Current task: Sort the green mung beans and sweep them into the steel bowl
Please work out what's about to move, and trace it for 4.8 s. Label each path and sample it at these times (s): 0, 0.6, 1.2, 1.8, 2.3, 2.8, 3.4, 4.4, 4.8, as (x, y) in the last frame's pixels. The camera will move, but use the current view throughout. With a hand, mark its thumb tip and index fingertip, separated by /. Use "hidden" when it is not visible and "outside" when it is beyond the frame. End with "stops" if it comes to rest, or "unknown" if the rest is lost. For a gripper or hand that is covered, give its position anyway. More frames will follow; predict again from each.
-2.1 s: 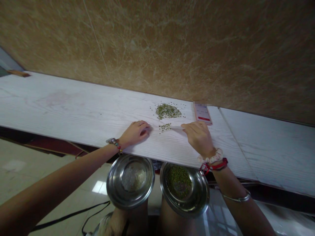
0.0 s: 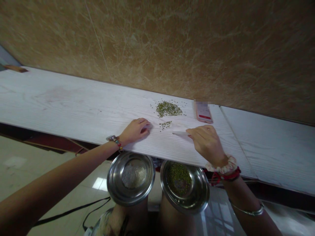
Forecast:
translucent white plastic scraper: (181, 134) (180, 131) (179, 125) (175, 125) (176, 126) (175, 126) (176, 125) (176, 125) (176, 129)
right hand: (191, 133)/(184, 133) (188, 130)/(182, 130) (187, 125)/(181, 124) (183, 123)/(177, 123) (183, 125)/(178, 125) (183, 126)/(176, 126) (184, 124)/(180, 124) (184, 124)/(178, 124) (184, 129)/(179, 128)

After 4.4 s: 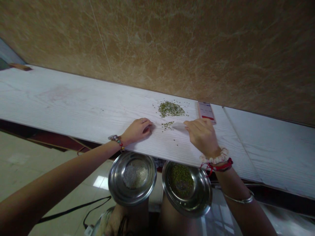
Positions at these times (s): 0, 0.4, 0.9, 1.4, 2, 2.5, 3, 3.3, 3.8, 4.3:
translucent white plastic scraper: (179, 126) (179, 130) (179, 135) (177, 130) (177, 129) (180, 126) (180, 129) (179, 131) (176, 130) (180, 140)
right hand: (187, 125)/(181, 125) (188, 130)/(182, 129) (188, 134)/(182, 134) (186, 130)/(181, 130) (186, 128)/(180, 127) (188, 126)/(183, 125) (188, 128)/(183, 127) (188, 128)/(183, 128) (184, 130)/(179, 128) (191, 137)/(185, 138)

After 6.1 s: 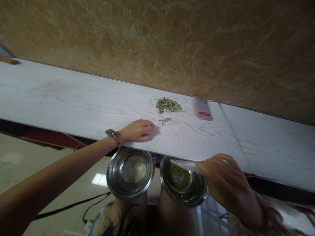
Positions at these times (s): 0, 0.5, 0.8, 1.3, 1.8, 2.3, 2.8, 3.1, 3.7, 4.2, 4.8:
translucent white plastic scraper: (185, 165) (177, 132) (170, 130) (177, 123) (180, 120) (175, 120) (176, 123) (178, 127) (184, 131) (181, 130) (181, 130)
left hand: (151, 135)/(155, 132) (148, 126)/(151, 120) stops
right hand: (206, 171)/(195, 170) (188, 132)/(182, 131) (179, 129)/(173, 129) (185, 123)/(180, 122) (188, 120)/(183, 119) (183, 119)/(177, 119) (182, 122)/(176, 121) (187, 127)/(181, 126) (195, 132)/(188, 130) stops

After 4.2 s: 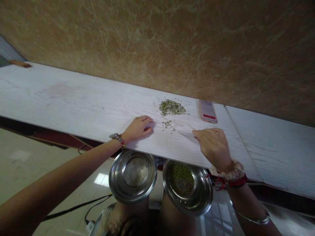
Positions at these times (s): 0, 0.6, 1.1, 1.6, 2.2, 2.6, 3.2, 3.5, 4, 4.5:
translucent white plastic scraper: (186, 134) (185, 133) (187, 123) (181, 120) (180, 122) (182, 126) stops
right hand: (197, 135)/(191, 134) (197, 135)/(190, 133) (195, 122)/(191, 121) (188, 119)/(182, 118) (188, 121)/(182, 120) (191, 126)/(184, 124) (192, 125)/(186, 123) stops

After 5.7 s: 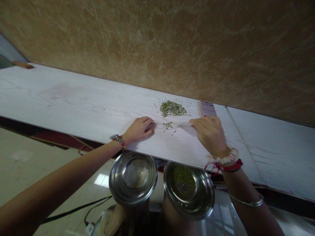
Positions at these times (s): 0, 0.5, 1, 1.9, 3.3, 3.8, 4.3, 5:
translucent white plastic scraper: (185, 125) (185, 129) (182, 133) (183, 136) (187, 164) (191, 146) (179, 133) (182, 127)
left hand: (151, 130)/(153, 125) (151, 129)/(154, 125) (152, 129)/(154, 125) (151, 130)/(154, 125) (157, 143)/(157, 142) (154, 135)/(157, 131) (153, 130)/(154, 124) (152, 129)/(154, 125)
right hand: (194, 124)/(188, 124) (195, 129)/(188, 127) (194, 133)/(186, 131) (193, 136)/(187, 135) (201, 162)/(193, 163) (203, 147)/(196, 145) (189, 133)/(182, 132) (192, 130)/(186, 127)

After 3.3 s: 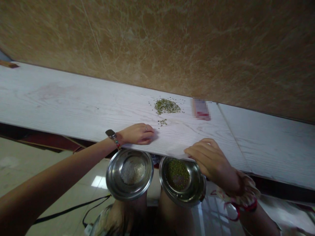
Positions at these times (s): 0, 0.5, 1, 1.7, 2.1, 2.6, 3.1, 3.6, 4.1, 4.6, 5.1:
translucent white plastic scraper: (179, 157) (182, 140) (172, 128) (175, 123) (172, 126) (176, 123) (171, 125) (176, 126) (177, 125) (176, 131) (173, 126)
left hand: (152, 140)/(152, 139) (149, 132)/(152, 129) (148, 128)/(148, 122) stops
right hand: (192, 154)/(185, 155) (194, 140)/(187, 139) (181, 128)/(175, 128) (184, 125)/(178, 123) (182, 128)/(175, 127) (185, 123)/(180, 122) (180, 124)/(175, 124) (185, 127)/(179, 126) (185, 126)/(180, 125) (186, 131)/(179, 130) (182, 126)/(176, 126)

